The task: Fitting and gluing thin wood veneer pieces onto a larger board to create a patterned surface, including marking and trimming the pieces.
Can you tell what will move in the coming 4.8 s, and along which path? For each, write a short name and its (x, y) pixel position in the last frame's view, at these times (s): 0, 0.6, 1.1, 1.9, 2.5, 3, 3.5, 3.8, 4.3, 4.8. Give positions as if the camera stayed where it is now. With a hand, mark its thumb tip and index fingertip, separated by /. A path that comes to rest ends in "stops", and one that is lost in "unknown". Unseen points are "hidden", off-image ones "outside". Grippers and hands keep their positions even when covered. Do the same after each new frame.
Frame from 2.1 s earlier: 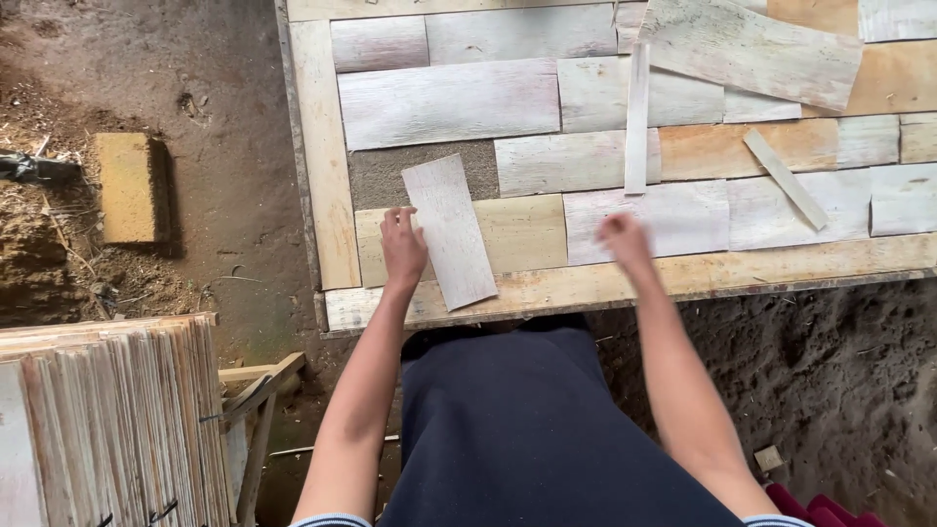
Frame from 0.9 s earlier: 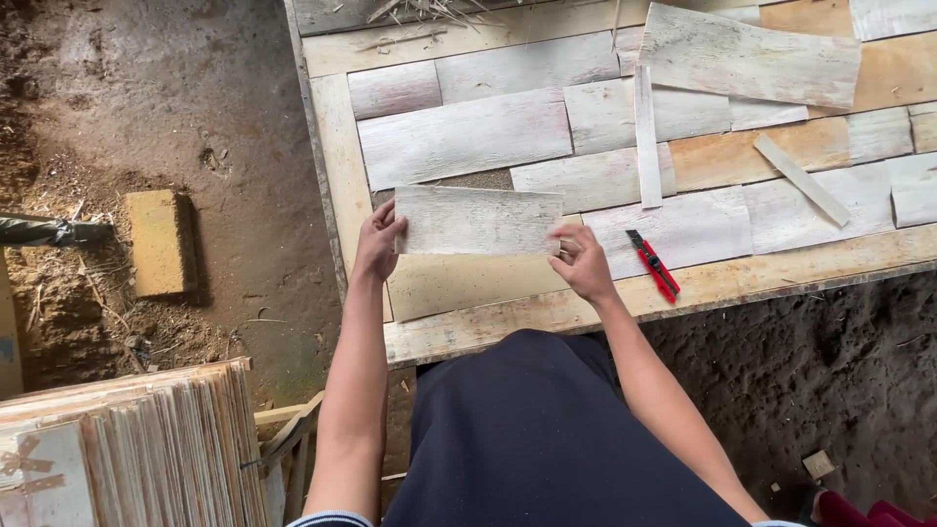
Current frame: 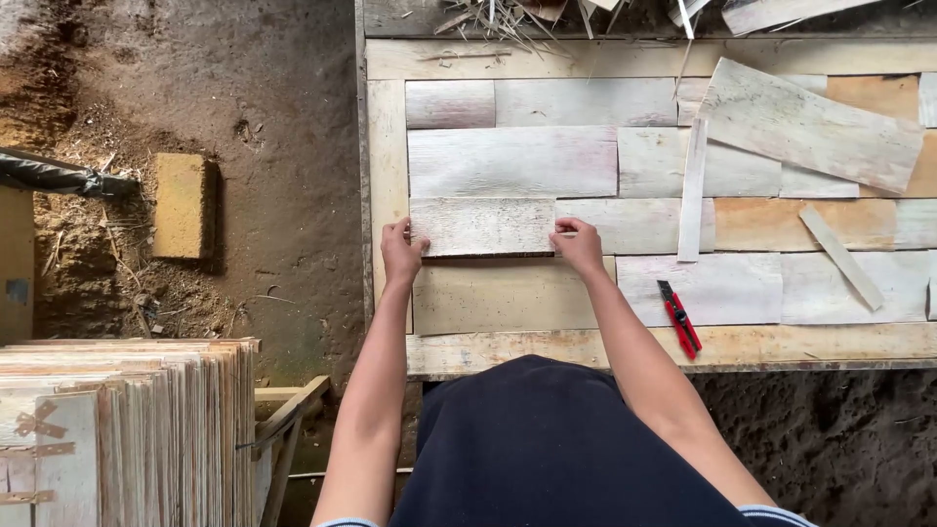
left hand: (429, 244)/(407, 220) (431, 250)/(408, 221) (441, 256)/(415, 224) (449, 256)/(427, 218) (451, 264)/(440, 205) (453, 261)/(441, 204) (453, 263)/(443, 208) (453, 261)/(444, 212) (461, 253)/(454, 216) (459, 256)/(452, 218)
right hand: (553, 239)/(554, 223) (547, 242)/(552, 226) (544, 244)/(549, 229) (526, 254)/(531, 219) (515, 257)/(506, 202) (516, 257)/(505, 205) (515, 258)/(506, 209) (517, 257)/(509, 210) (557, 250)/(553, 223) (552, 250)/(552, 230)

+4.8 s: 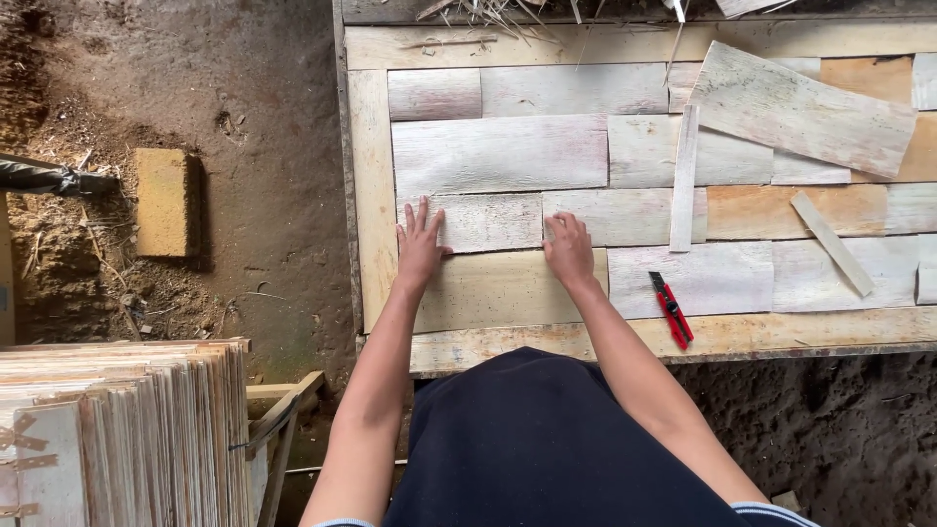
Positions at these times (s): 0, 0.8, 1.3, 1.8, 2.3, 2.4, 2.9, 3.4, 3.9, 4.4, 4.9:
red utility knife: (672, 310) (672, 310) (672, 310) (672, 310) (672, 310) (672, 310) (672, 310) (672, 310) (678, 317) (665, 330) (677, 328)
long narrow white veneer strip: (684, 179) (684, 179) (684, 179) (684, 179) (684, 179) (684, 179) (686, 175) (673, 197) hidden hidden hidden
large wide grayish veneer sheet: (801, 110) (801, 110) (801, 110) (801, 110) (801, 110) (801, 110) (801, 110) (801, 110) (801, 110) (769, 123) (789, 114)
left hand: (451, 252)/(443, 213) (452, 253)/(444, 215) (453, 253)/(445, 215) (454, 252)/(445, 216) (472, 249)/(458, 222) (479, 249)/(471, 231) (518, 271)/(518, 257) (646, 251)/(646, 243) (673, 314)/(689, 292) (657, 320)/(668, 314) (666, 328)/(679, 311)
right hand: (546, 243)/(546, 223) (540, 250)/(545, 243) (538, 249)/(542, 241) (540, 250)/(544, 242) (580, 247)/(582, 238) (623, 247)/(630, 240) (672, 242)/(701, 233) (704, 258)/(710, 257) (817, 166)/(818, 156) (814, 158)/(801, 170) (850, 138)/(844, 137)

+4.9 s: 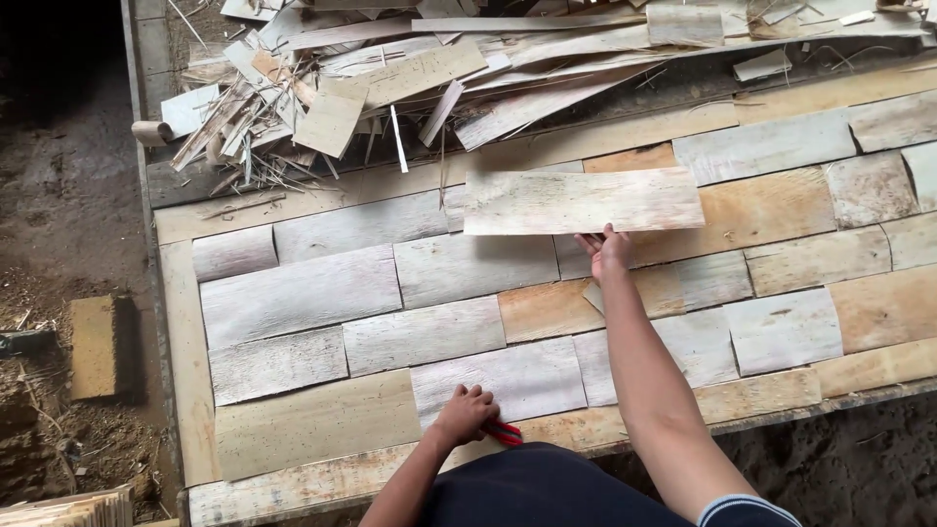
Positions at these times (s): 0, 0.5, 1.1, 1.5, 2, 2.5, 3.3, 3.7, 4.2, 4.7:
red utility knife: (498, 430) (495, 419) (502, 416) (501, 417) (502, 418) (501, 406) (433, 423) (420, 380) (424, 351) (436, 364)
large wide grayish veneer sheet: (583, 202) (477, 0) stops
short narrow cream veneer strip: (594, 296) (594, 296) (594, 296) (594, 296) (594, 296) (620, 316) (501, 121) (518, 62) stops
thin brownish wood sliver: (442, 173) (442, 173) (446, 156) (434, 173) (420, 195) (420, 195) (420, 195) (420, 195) (424, 193) (449, 132)
left hand: (481, 433)/(492, 414) (490, 428)/(494, 407) (501, 429)/(499, 414) (499, 430)/(497, 414) (493, 433)/(495, 416) (495, 424)/(492, 405) (428, 438)/(426, 424) (412, 392)/(412, 377) (415, 363)/(415, 346) (425, 376)/(428, 362)
right hand: (608, 229)/(606, 228) (533, 57)/(529, 64) (436, 188)/(438, 179) (411, 140)/(403, 128) (609, 290)/(612, 277) (635, 353)/(648, 340) (501, 190)/(533, 147) (443, 230)/(439, 218) (417, 193)/(420, 199) (427, 132)/(441, 105)

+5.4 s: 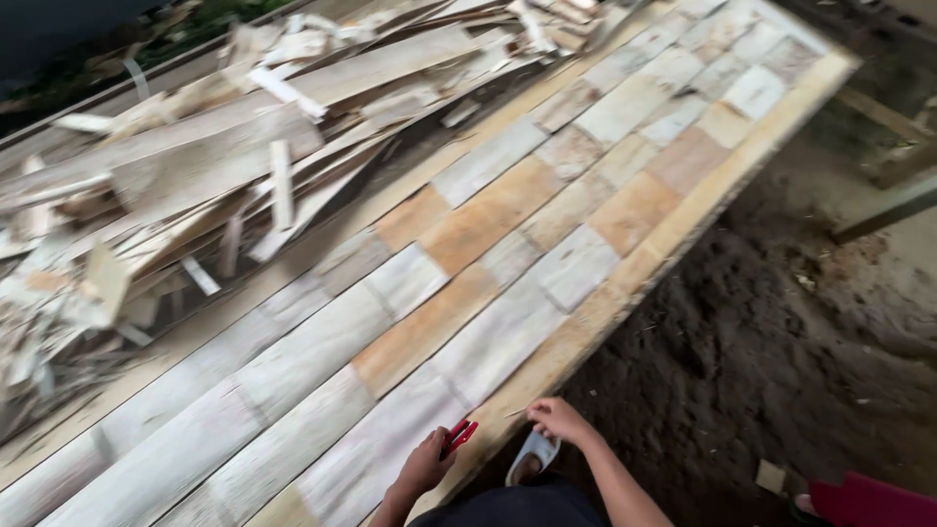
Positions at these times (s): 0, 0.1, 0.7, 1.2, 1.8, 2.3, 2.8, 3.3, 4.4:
red utility knife: (457, 436) (504, 411) (607, 296) (655, 204) (662, 144) (661, 133) (653, 157) (656, 147) (665, 129)
small roll of brown paper tape: hidden hidden outside outside outside outside outside outside (681, 65)
clear plastic cup with a brown sponge: hidden hidden outside outside outside outside outside outside (654, 52)
left hand: (456, 454)/(447, 444) (508, 423)/(496, 416) (611, 306)/(598, 303) (658, 212)/(647, 212) (661, 151)/(654, 142) (662, 141)/(654, 130) (652, 165)/(647, 156) (658, 155)/(652, 147) (678, 132)/(665, 134)
right hand: (528, 413)/(524, 417) (586, 409)/(580, 415) (692, 371)/(680, 377) (745, 230)/(738, 239) (725, 89)/(723, 96) (717, 7)/(706, 11) outside outside (674, 52)/(672, 61)

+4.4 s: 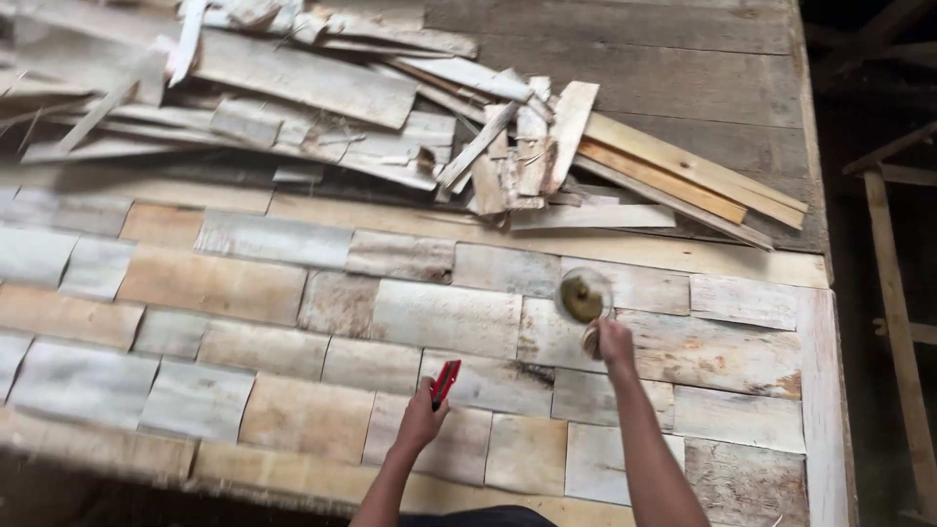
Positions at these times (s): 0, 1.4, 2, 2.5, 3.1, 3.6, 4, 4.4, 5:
red utility knife: (444, 384) outside outside outside outside outside outside stops
small roll of brown paper tape: (593, 341) (155, 502) outside outside outside outside outside outside outside
clear plastic cup with a brown sponge: (583, 296) (110, 495) outside outside outside outside outside outside outside
left hand: (447, 402)/(437, 388) outside outside outside outside outside outside outside outside
right hand: (598, 319)/(590, 326) (123, 505)/(144, 502) outside outside outside outside outside outside outside/(1, 296)

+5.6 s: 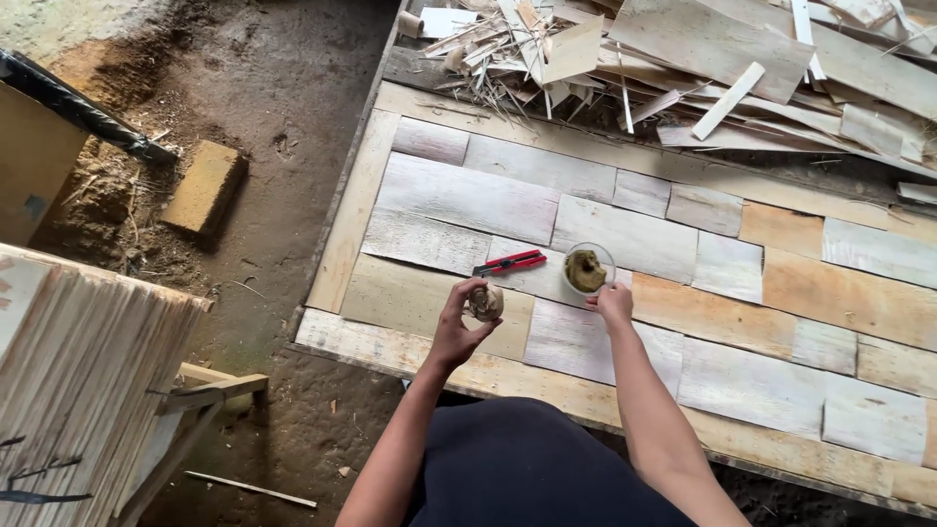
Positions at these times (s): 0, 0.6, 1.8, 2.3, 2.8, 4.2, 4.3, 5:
small roll of brown paper tape: (485, 302) (424, 276) (437, 274) (476, 270) (484, 264) stops
clear plastic cup with a brown sponge: (587, 269) (453, 305) (445, 303) stops
left hand: (500, 319)/(485, 282) (433, 296)/(424, 252) (451, 289)/(459, 259) (445, 284)/(456, 280) (453, 301)/(448, 289) (452, 293)/(457, 273) (455, 290)/(455, 276) (452, 291)/(452, 280)
right hand: (600, 287)/(604, 284) (474, 307)/(470, 302) (453, 266)/(461, 262) (452, 271)/(464, 254) (467, 260)/(487, 242) (465, 262)/(482, 240) (457, 264)/(474, 240) (456, 268)/(472, 241)

